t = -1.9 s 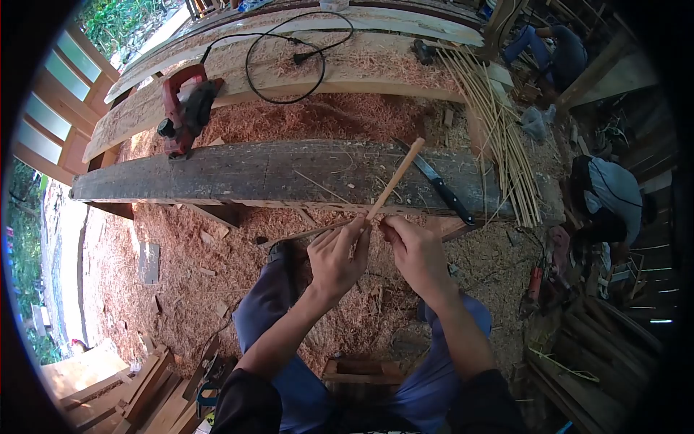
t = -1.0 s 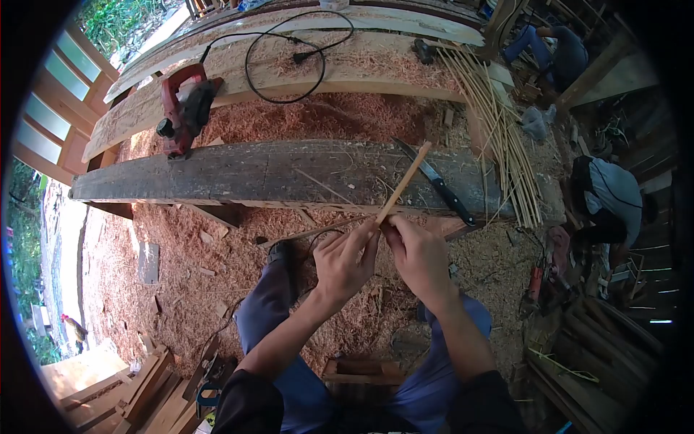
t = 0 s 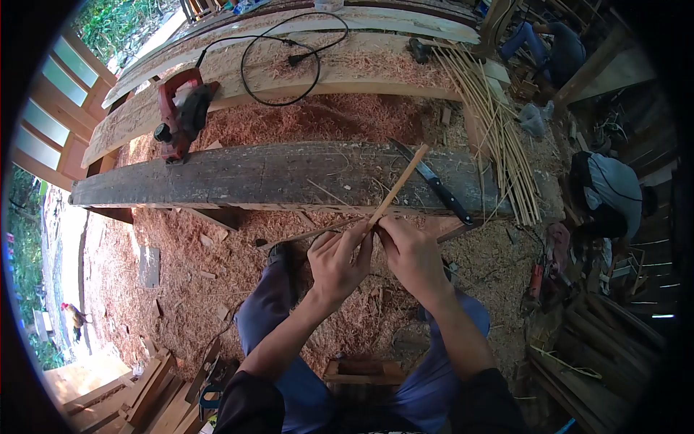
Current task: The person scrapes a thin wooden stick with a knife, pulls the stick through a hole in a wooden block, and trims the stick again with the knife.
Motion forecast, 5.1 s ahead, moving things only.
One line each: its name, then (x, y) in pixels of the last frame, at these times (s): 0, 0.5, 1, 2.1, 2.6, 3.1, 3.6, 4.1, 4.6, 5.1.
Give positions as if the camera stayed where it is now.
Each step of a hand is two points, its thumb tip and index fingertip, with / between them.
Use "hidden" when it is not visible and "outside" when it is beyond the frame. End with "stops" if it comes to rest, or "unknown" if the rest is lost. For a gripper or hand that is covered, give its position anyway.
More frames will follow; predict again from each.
flat wooden block: (399, 184) (376, 170) (396, 184) (395, 181) (398, 183) (396, 184) (395, 180) (398, 180) (396, 179) (391, 180)
left hand: (365, 231)/(365, 220) (349, 218)/(346, 210) (361, 229)/(360, 221) (366, 233)/(364, 221) (368, 235)/(366, 223) (368, 239)/(365, 224) (367, 233)/(363, 218) (368, 229)/(365, 218) (369, 231)/(366, 219) (363, 230)/(359, 219)

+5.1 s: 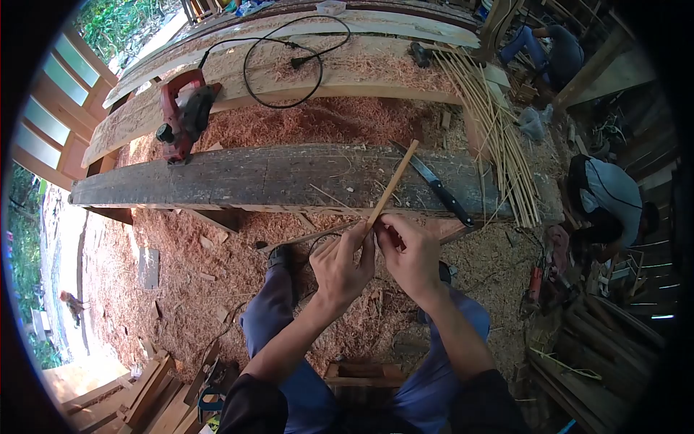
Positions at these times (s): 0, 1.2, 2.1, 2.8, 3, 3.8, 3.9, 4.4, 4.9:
flat wooden block: (394, 182) (325, 181) stops
thin wooden stick: (345, 205) (365, 240) (474, 260) (393, 173) (378, 164) (387, 166) (400, 159) (402, 175) (410, 164)
black-handled knife: (433, 181) (433, 181) (433, 181) (433, 181) (431, 183) (371, 248) (373, 251) (382, 253) (375, 260)
left hand: (366, 232)/(362, 221) (301, 205)/(287, 195) (374, 272)/(379, 264) (350, 239)/(357, 240) (349, 233)/(355, 234) (347, 239)/(354, 234) (349, 244)/(357, 236) (353, 249)/(360, 251) (350, 256)/(356, 250)
right hand: (381, 228)/(381, 217) (394, 235)/(391, 234) (391, 269)/(393, 261) (449, 200)/(459, 181) (435, 200)/(444, 183) (379, 262)/(387, 245) (380, 266)/(388, 247) (390, 266)/(399, 249) (384, 273)/(390, 255)

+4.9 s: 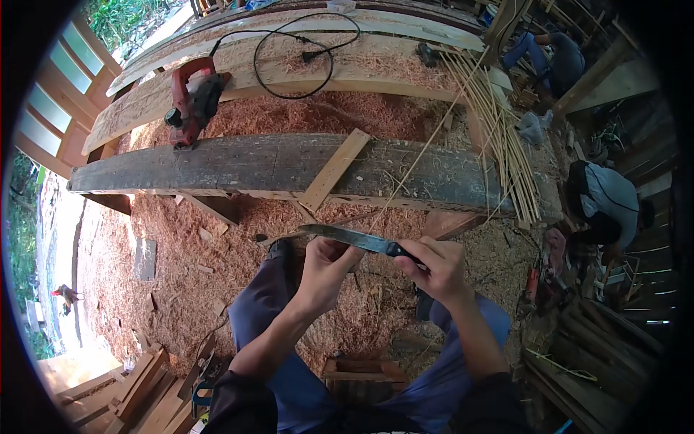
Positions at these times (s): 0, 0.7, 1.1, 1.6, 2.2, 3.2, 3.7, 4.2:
thin wooden stick: (422, 153) (432, 170) (413, 152) (432, 173) (436, 170) (427, 166) (433, 158) (427, 171)
black-handled knife: (385, 246) (402, 247) (403, 248) (402, 251) (390, 256) (395, 253) (399, 252) (416, 240)
left hand: (361, 241)/(367, 235) (365, 245)/(374, 246) (355, 243)/(364, 235) (363, 250)/(374, 242) (365, 256)/(379, 239) (368, 252)/(382, 244) (364, 249)/(378, 249) (368, 255)/(385, 245)
right hand: (395, 258)/(401, 241) (414, 258)/(423, 241) (418, 256)/(427, 242) (414, 260)/(424, 246) (403, 267)/(413, 251) (411, 262)/(420, 249) (413, 262)/(424, 247) (428, 249)/(437, 236)

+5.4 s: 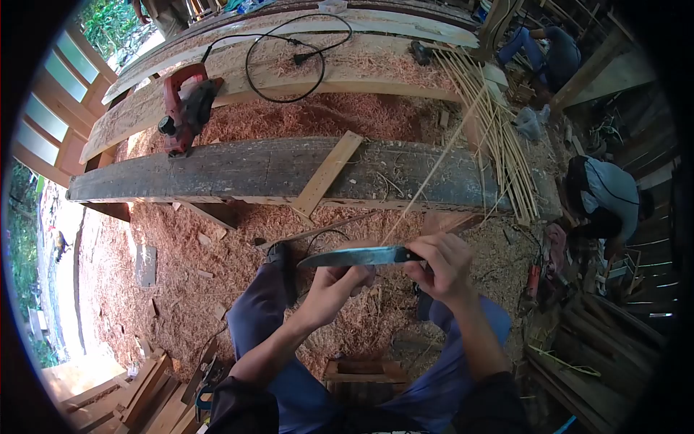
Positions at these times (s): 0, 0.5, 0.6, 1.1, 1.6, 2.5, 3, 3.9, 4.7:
thin wooden stick: (433, 171) (418, 159) (408, 168) (412, 162) (416, 164) (402, 203) (401, 174) (398, 183) (402, 193)
black-handled knife: (388, 255) (398, 232) (394, 233) (407, 228) (429, 214) (391, 244) (417, 222) (414, 225) (422, 219)
left hand: (368, 261)/(378, 258) (367, 245)/(379, 244) (364, 241)/(376, 239) (365, 244)/(379, 236) (361, 242)/(374, 239) (365, 246)/(375, 242) (362, 243)/(369, 233) (367, 247)/(376, 237) (367, 247)/(377, 227)
right hand: (407, 258)/(415, 243) (408, 240)/(418, 224) (406, 241)/(415, 224) (419, 235)/(425, 219) (440, 225)/(446, 217) (407, 248)/(420, 236) (427, 231)/(437, 223) (430, 233)/(436, 223) (434, 226)/(443, 220)

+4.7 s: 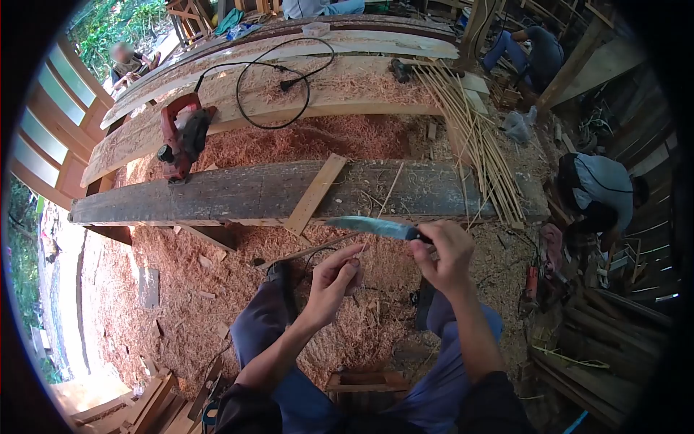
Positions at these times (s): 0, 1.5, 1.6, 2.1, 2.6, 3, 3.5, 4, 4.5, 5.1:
thin wooden stick: (383, 208) (376, 228) (376, 228) (368, 238) (372, 231) (375, 230) (376, 232) (379, 227) (376, 227) (376, 233)
black-handled knife: (401, 231) (382, 253) (379, 256) (412, 228) (386, 252) stops
left hand: (353, 260)/(362, 241) (356, 261)/(365, 261) (355, 258)/(365, 258) (353, 255)/(359, 256) (351, 260)/(358, 255) (355, 261)/(366, 258) (356, 260)/(367, 263) (357, 262)/(365, 271) (356, 256)/(365, 265) (361, 259)/(367, 265)
right hand: (413, 237)/(422, 231) (383, 261)/(400, 246) (379, 266)/(399, 249) (414, 236)/(429, 229) (392, 255)/(410, 244) (388, 256)/(408, 243) (383, 261)/(402, 248) stops

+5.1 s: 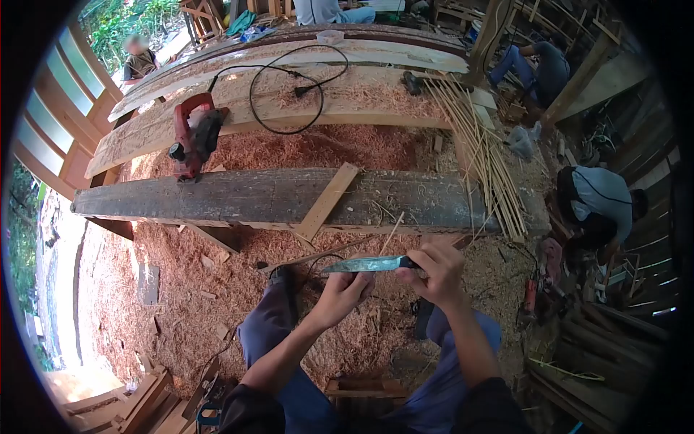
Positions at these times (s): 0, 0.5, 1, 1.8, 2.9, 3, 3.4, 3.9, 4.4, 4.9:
thin wooden stick: (387, 242) (391, 255) (376, 246) (382, 254) (373, 257) (374, 249) (387, 245) (382, 239) (381, 246) (381, 228)
black-handled knife: (394, 263) (427, 244) (387, 264) (392, 267) (439, 224) (400, 263) (402, 258) (396, 259) (413, 239) (398, 254)
right hand: (394, 270)/(413, 257) (431, 251)/(441, 245) (386, 274)/(406, 259) (397, 274)/(417, 261) (443, 229)/(451, 232) (406, 269)/(419, 262) (409, 260)/(422, 255) (401, 259)/(416, 256) (412, 249)/(425, 248) (397, 263)/(414, 260)

